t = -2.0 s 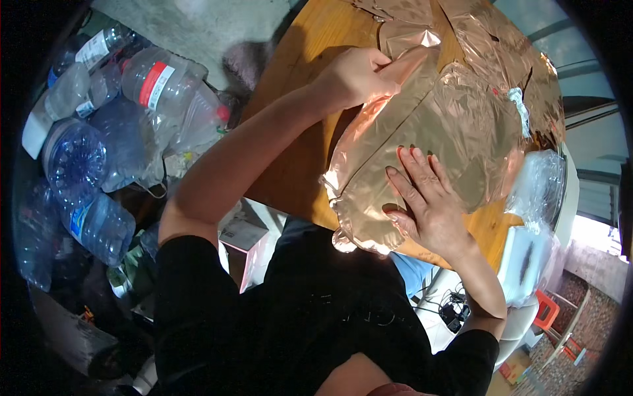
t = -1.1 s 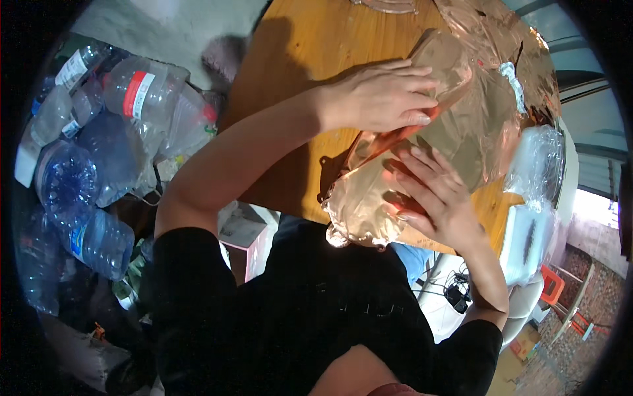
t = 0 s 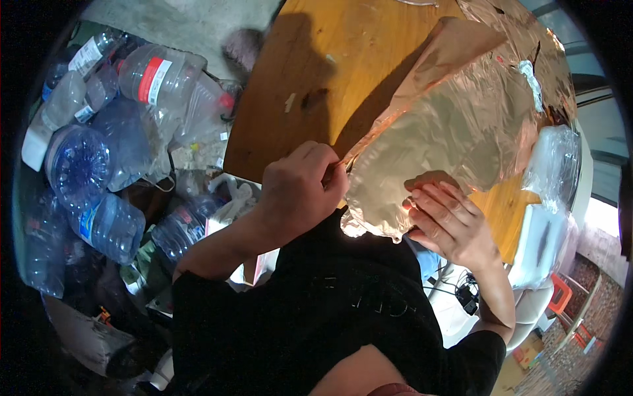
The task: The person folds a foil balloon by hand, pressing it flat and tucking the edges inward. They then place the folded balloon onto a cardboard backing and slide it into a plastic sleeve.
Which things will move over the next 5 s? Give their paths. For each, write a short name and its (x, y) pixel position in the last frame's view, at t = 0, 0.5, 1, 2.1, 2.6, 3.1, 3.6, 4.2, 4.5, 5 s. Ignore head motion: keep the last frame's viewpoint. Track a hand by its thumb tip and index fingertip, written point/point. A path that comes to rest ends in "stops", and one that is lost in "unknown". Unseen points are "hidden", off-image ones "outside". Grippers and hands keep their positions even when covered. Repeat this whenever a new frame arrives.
rose-gold foil balloon: (435, 134) (437, 133) (438, 127) (445, 123) (447, 126) (432, 127) (431, 136) (429, 134) (435, 132) (448, 137)
left hand: (338, 171)/(332, 163) (339, 155)/(341, 143) (367, 110)/(359, 74) (376, 69)/(373, 57) (401, 86)/(409, 79) (417, 114)/(439, 92) (422, 122)/(445, 104) (423, 146)/(453, 117) (366, 167)/(373, 114) (369, 177)/(368, 142)
right hand: (417, 233)/(416, 210) (410, 227)/(408, 210) (404, 225)/(406, 196) unknown

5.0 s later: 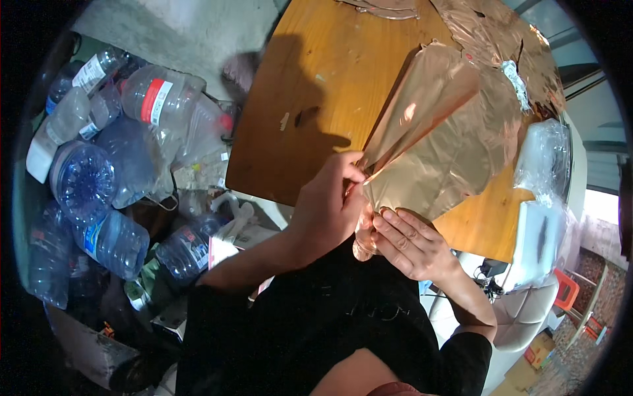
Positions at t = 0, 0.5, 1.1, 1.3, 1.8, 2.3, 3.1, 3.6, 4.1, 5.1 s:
rose-gold foil balloon: (435, 144) (434, 151) (424, 137) (421, 143) (424, 135) (429, 135) (424, 133) (425, 136) (428, 134) (424, 140)
left hand: (362, 188)/(359, 154) (382, 134)/(387, 109) (360, 103)/(350, 95) (361, 108)/(350, 103) (369, 113)/(361, 105) (373, 115)/(366, 106) (376, 108)/(369, 101) (374, 109)/(365, 103) (376, 109)/(369, 99) (376, 109)/(371, 100)
right hand: (388, 247)/(377, 232) (391, 250)/(380, 237) (408, 193)/(416, 154) (438, 91)/(441, 64) (450, 73)/(448, 60) (450, 68)/(445, 63) (402, 238)/(381, 195) (409, 241)/(398, 204) (430, 237)/(424, 224) (383, 246)/(375, 237)

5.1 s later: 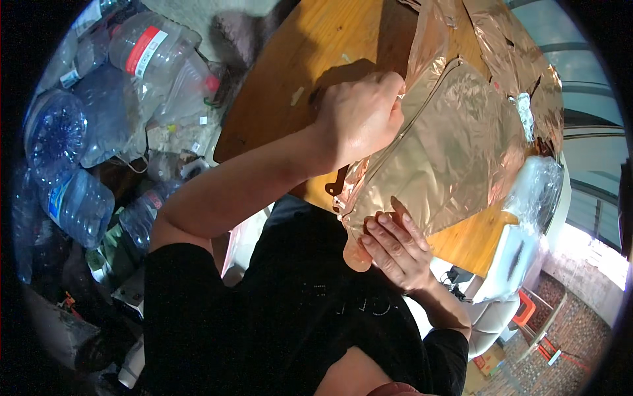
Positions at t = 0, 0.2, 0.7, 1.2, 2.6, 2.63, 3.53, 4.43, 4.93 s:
rose-gold foil balloon: (435, 148) (433, 146) (436, 151) (434, 148) (439, 161) stops
left hand: (392, 104)/(388, 93) (390, 103)/(386, 93) (387, 107)/(385, 95) (386, 108)/(380, 97) (436, 137)/(455, 115) (437, 140)/(455, 117) (435, 151)/(457, 129) (446, 149)/(468, 128) (436, 147)/(460, 131)
right hand: (369, 245)/(365, 236) (361, 256)/(363, 237) (386, 193)/(392, 153) (417, 142)/(436, 103) (440, 185)/(452, 173) (436, 195)/(448, 181) (346, 249)/(342, 214) (378, 233)/(370, 214) (353, 232)/(345, 205)

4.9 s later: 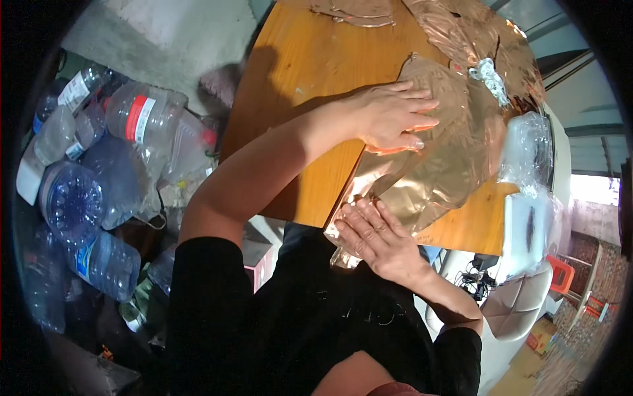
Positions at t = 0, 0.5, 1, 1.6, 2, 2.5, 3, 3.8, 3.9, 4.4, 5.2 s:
rose-gold foil balloon: (420, 153) (428, 151) (426, 153) (422, 154) (418, 152) (412, 153) (416, 150) (414, 152) (413, 151) (407, 150) (408, 148)
left hand: (415, 143)/(434, 119) (413, 144)/(429, 117) (426, 145)/(440, 118) (430, 149)/(445, 118) (429, 148)/(445, 118) (426, 145)/(441, 116) (425, 145)/(440, 117) (428, 145)/(440, 130) (427, 145)/(439, 129) (411, 136)/(429, 123) (407, 138)/(436, 125)
right hand: (356, 242)/(340, 219) (390, 249)/(371, 236) (382, 254)/(364, 238) (372, 240)/(367, 189) (431, 238)/(426, 220) (478, 137)/(486, 140) (472, 113)/(482, 122) (444, 154)/(464, 108) (456, 152)/(470, 112) (470, 133)/(460, 108) (408, 187)/(439, 149)

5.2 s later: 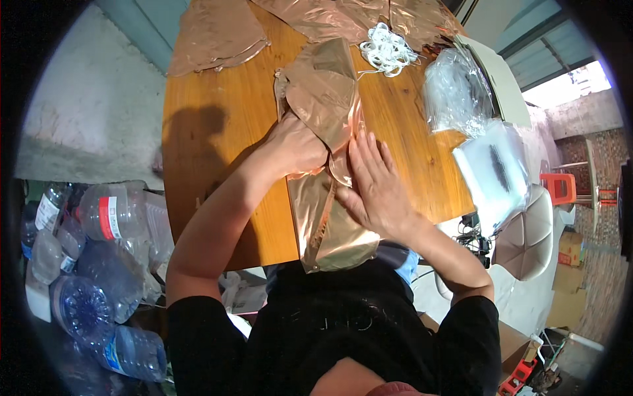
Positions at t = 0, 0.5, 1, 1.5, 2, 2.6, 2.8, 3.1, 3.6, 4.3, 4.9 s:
left hand: (327, 143)/(348, 117) (328, 142)/(341, 125) (335, 131)/(339, 99) (318, 107)/(327, 82) (339, 126)/(332, 96) unknown
right hand: (342, 191)/(356, 140) (376, 119)/(373, 92) (338, 122)/(345, 80) (336, 129)/(335, 90) (349, 94)/(344, 68) (348, 96)/(341, 70) (348, 96)/(340, 70) (348, 93)/(341, 69) (342, 70)/(333, 49) (350, 126)/(346, 89) (383, 210)/(370, 165)

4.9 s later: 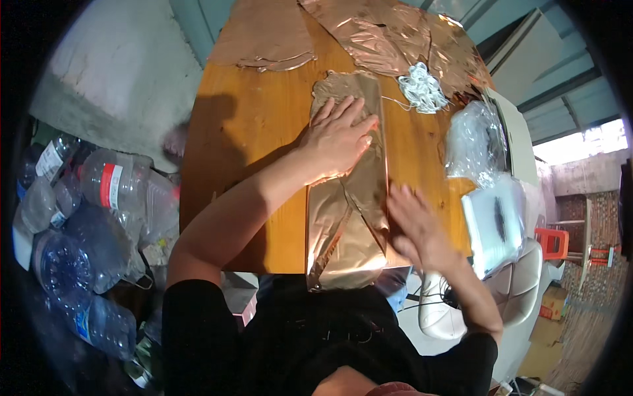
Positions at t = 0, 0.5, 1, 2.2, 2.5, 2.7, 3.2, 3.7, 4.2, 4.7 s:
rose-gold foil balloon: (347, 176) (346, 173) (345, 174) (347, 173) (347, 173) (346, 176) (359, 123) (359, 124) (363, 128) (348, 193)
left hand: (366, 139)/(373, 115) (379, 132)/(389, 111) (372, 124)/(386, 104) (376, 130)/(384, 109) (379, 131)/(388, 111) (379, 131)/(389, 111) (350, 87)/(371, 95) (307, 105)/(314, 107) (293, 161)/(316, 159) (300, 174)/(320, 161)
right hand: (390, 241)/(387, 198) (389, 201)/(383, 164) (383, 200)/(371, 156) (402, 238)/(385, 218) (393, 199)/(364, 182) (375, 214)/(345, 201) (400, 126)/(371, 130) (395, 121)/(365, 129) (377, 161)/(367, 157) (390, 203)/(366, 183)

